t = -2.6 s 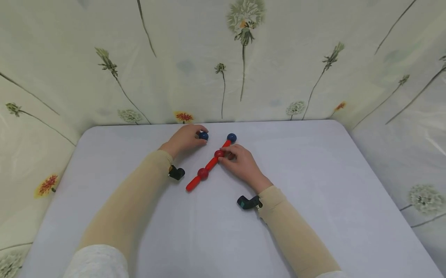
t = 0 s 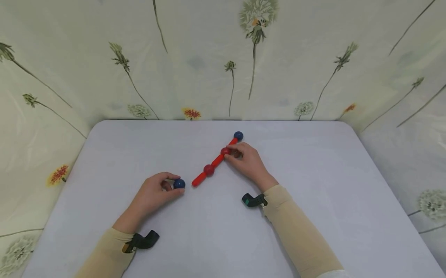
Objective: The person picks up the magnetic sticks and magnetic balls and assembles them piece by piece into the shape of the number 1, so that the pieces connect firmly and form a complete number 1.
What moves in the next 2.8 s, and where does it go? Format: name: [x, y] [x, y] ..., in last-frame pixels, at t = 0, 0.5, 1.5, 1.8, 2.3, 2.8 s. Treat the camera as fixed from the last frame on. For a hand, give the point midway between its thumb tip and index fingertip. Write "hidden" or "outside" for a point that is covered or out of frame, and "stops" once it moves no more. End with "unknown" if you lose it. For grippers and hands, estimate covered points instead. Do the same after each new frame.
blue magnetic ball: [179, 184] [183, 188] [189, 188] [190, 189] [193, 192] [202, 203]
left hand: [192, 183] [196, 188] [201, 187] [201, 189] [204, 192] [213, 202]

